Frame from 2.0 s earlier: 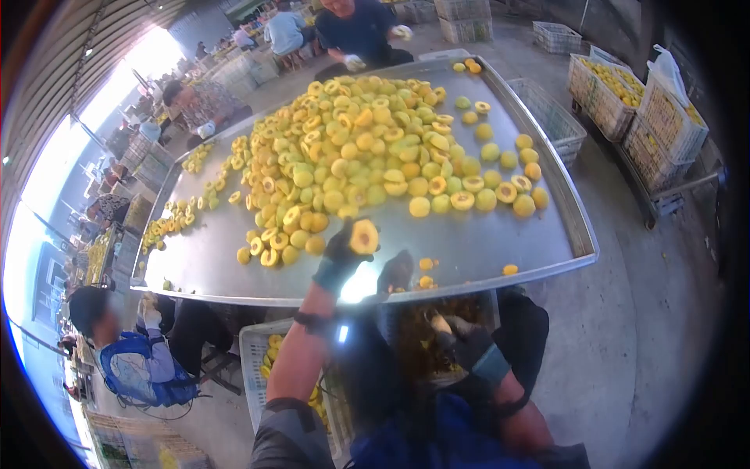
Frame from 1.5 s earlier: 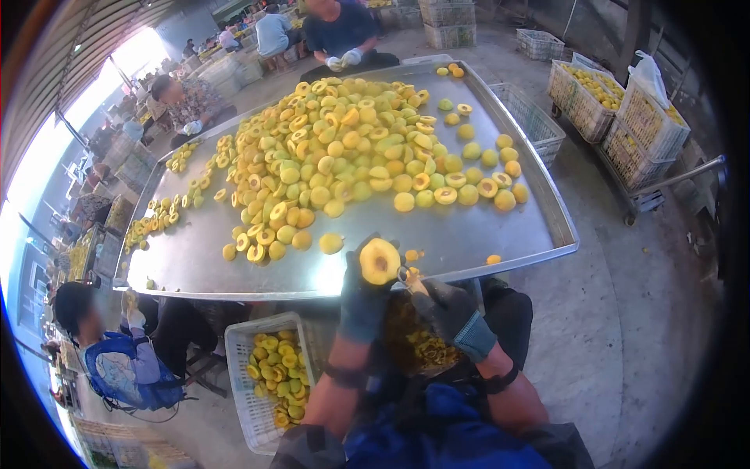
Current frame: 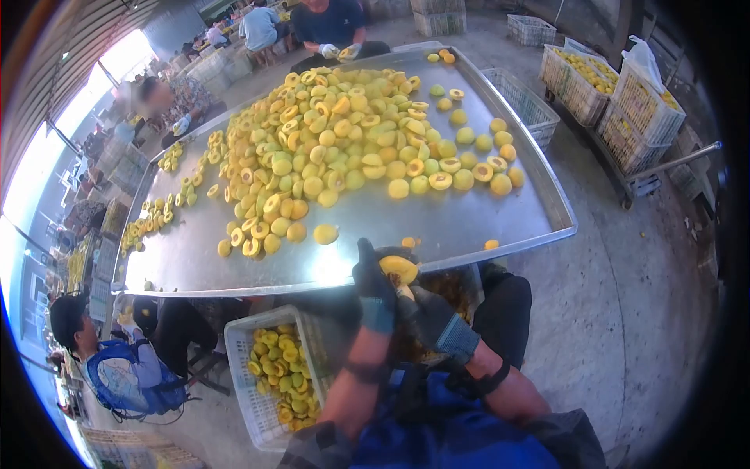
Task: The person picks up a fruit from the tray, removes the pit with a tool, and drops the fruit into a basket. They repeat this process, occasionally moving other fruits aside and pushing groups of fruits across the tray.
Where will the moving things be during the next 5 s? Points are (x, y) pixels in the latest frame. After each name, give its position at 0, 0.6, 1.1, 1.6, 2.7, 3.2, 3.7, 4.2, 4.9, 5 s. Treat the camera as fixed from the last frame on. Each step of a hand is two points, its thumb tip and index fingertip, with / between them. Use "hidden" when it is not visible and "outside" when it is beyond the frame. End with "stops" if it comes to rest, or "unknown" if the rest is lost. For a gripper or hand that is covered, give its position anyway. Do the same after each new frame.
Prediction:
pitting tool with wooden handle: (403, 290) (405, 300) (420, 314) (420, 313) (404, 289) (409, 286) (408, 290) (417, 292) (420, 296) (411, 295)
yellow-green peach half: (326, 233) (326, 233) (326, 233) (335, 230) (390, 276) (399, 273) (399, 275) (398, 271) (395, 278) (391, 280)
left hand: (361, 240)/(402, 253) (356, 249)/(393, 249) (256, 319)/(249, 318) (337, 238)/(331, 222) (350, 265)/(387, 255) (358, 262)/(396, 250) (368, 260)/(396, 252) (399, 270)/(391, 258) (413, 280)/(389, 260) (403, 276)/(374, 256)
right hand: (398, 304)/(398, 297) (423, 302)/(413, 320) (420, 321)/(425, 323) (420, 318)/(419, 325) (406, 296)/(408, 294) (412, 294)/(409, 290) (403, 303)/(407, 295) (413, 308)/(411, 289) (406, 314)/(406, 294) (404, 310)/(403, 299)

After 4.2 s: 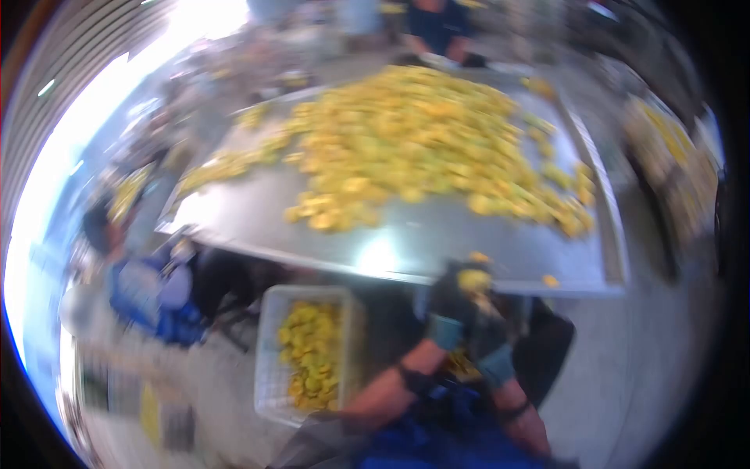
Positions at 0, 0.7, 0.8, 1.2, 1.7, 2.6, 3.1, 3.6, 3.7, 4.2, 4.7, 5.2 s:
pitting tool with wooden handle: (484, 305) (483, 309) (476, 306) (476, 311) (470, 310) (471, 333) (481, 328) (481, 317) (479, 314) (491, 317) (481, 322) (485, 311)
yellow-green peach half: (473, 280) (473, 285) (472, 286) (480, 290) (474, 291) (478, 309) (441, 282) hidden hidden hidden hidden hidden
golden peach half: (370, 217) (370, 217) (370, 217) (370, 217) (370, 217) (370, 217) (370, 217) (370, 217) (370, 217) (380, 216) (392, 216) (410, 214)
left hand: (468, 280)/(464, 267) (482, 293)/(466, 268) (476, 286)/(455, 260) (458, 273)/(485, 274) (457, 265)/(470, 266) (484, 278)/(490, 298) (417, 260)/(450, 256) (311, 315)/(306, 309) (299, 308)/(294, 304) (387, 216)/(378, 211) (379, 228)/(371, 209) (383, 200)/(416, 197)
right hand: (475, 319)/(479, 300) (465, 324)/(470, 304) (466, 319)/(468, 308) (472, 319)/(468, 313) (458, 334)/(458, 315) (482, 332)/(470, 340) (485, 322)/(471, 334) (483, 318)/(472, 338) (481, 314)/(471, 333) (493, 319)/(479, 331) (481, 329)/(473, 337) (485, 318)/(475, 326)

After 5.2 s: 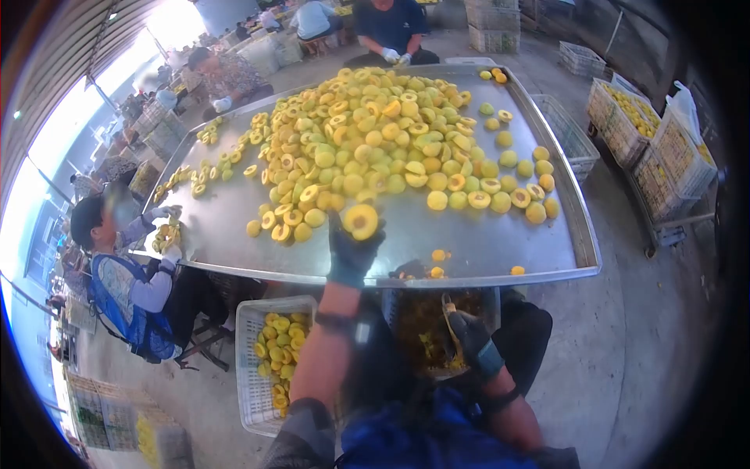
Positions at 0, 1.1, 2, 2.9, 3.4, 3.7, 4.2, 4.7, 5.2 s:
pitting tool with wooden handle: (449, 310) (452, 287) (458, 325) (464, 316) (447, 326) (458, 325) (455, 319) (484, 279) (509, 254)
golden peach half: (361, 220) (449, 268) (464, 304) (438, 304) (443, 319) (419, 308) hidden hidden hidden
left hand: (333, 208)/(367, 202) (417, 244)/(455, 248) (458, 294)/(472, 269) (442, 298)/(444, 290) (435, 308)/(446, 302) (408, 294)/(423, 288) (258, 324)/(247, 314) (381, 188)/(375, 184) (422, 151)/(416, 146)
right hand: (449, 317)/(441, 326) (448, 294)/(446, 299) (457, 333)/(451, 338) (453, 331)/(452, 325) (436, 331)/(445, 325) (441, 333)/(448, 324) (446, 328)/(456, 322) (471, 281)/(478, 280) (493, 256)/(496, 263)

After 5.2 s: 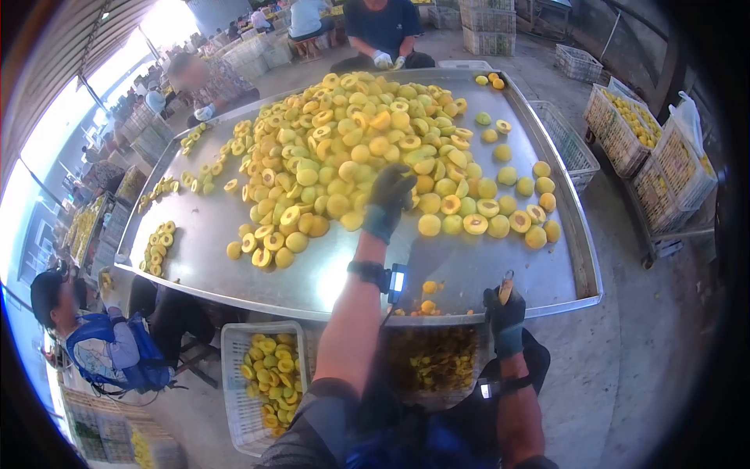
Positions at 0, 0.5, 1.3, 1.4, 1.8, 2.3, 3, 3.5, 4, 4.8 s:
pitting tool with wooden handle: (506, 288) (508, 293) (505, 293) (506, 293) (505, 294) (504, 294) (453, 339) (412, 347) (420, 335) (427, 338)
orange-yellow peach half: (429, 225) (429, 225) (429, 225) (429, 225) (429, 225) (428, 227) (390, 297) (389, 313) (407, 317) (421, 319)
left hand: (413, 178)/(407, 170) (419, 177)/(415, 167) (408, 173)/(421, 171) (413, 179)/(425, 177) (430, 211)/(422, 201) (431, 234)/(426, 217) (373, 297)/(390, 279) (362, 300)/(396, 291) (376, 301)/(416, 299) (400, 301)/(431, 301)
right hand: (489, 290)/(491, 299) (490, 294)/(493, 300) (490, 293)/(492, 302) (490, 295)/(491, 302) (489, 296)/(491, 304) (489, 294)/(491, 301) (444, 346)/(445, 334) (411, 365)/(411, 338) (411, 356)/(419, 335) (417, 348)/(415, 349)

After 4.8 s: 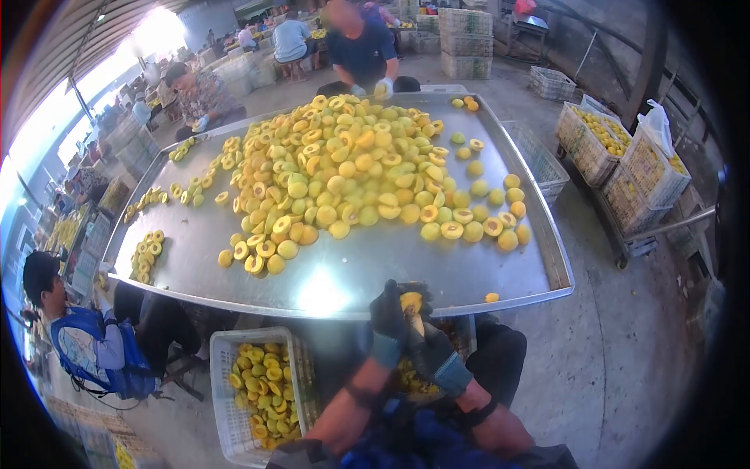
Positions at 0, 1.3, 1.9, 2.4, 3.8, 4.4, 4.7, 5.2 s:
pitting tool with wooden handle: (416, 321) (439, 351) (423, 351) (422, 349) (423, 348) (418, 349) (419, 351) (419, 359)
orange-yellow peach half: (410, 303) (406, 318) hidden hidden hidden hidden hidden hidden
greenish peach half: (430, 232) (430, 232) (430, 232) hidden (404, 338) (403, 337) (412, 334) (416, 342)
left hand: (392, 286)/(418, 287) (385, 300)/(406, 299) (264, 332)/(266, 322) (442, 237)/(435, 222) (408, 334)/(407, 322) (386, 318)/(412, 319) (389, 315)/(420, 319) (403, 313)/(428, 336)
right hand: (408, 330)/(405, 334) (449, 351)/(431, 365) (422, 353)/(420, 362) (426, 352)/(419, 362) (424, 353)/(420, 359) (414, 356)/(415, 354) (414, 362)/(412, 356) (426, 364)/(414, 377)

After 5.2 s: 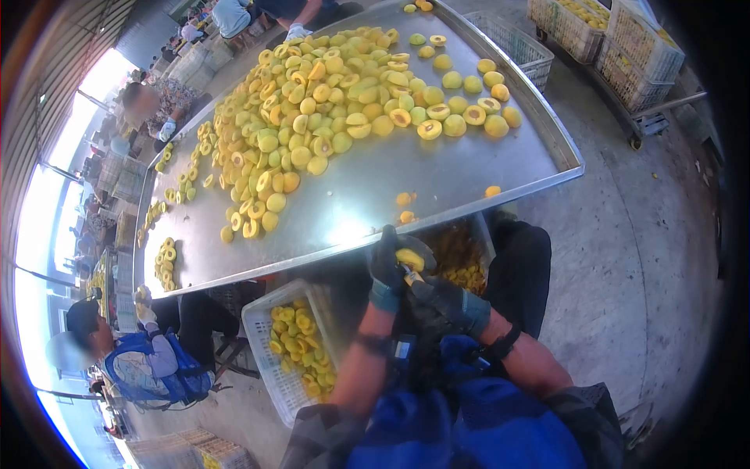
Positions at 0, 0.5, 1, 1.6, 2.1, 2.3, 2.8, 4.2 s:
pitting tool with wooden handle: (412, 277) (428, 287) (475, 181) (515, 95) (440, 100) (422, 110) (402, 65) hidden
greenish peach half: (409, 259) (309, 290) hidden hidden hidden hidden hidden hidden
bunch of peach halves: hidden (363, 119) (363, 119) (363, 119) (354, 137) (347, 145) (347, 156) (367, 179)
left hand: (382, 230)/(418, 249) (303, 277)/(307, 274) (284, 268)/(284, 258) (264, 177)/(253, 188) (287, 178)/(278, 178) (274, 184)/(278, 180) (255, 163)/(244, 165) (357, 160)/(356, 146)
right hand: (422, 281)/(412, 299) (427, 286)/(421, 295) (471, 194)/(473, 186) (506, 100)/(516, 101) (436, 108)/(437, 107) (425, 113)/(423, 119) (399, 71)/(403, 66) (399, 137)/(390, 130)

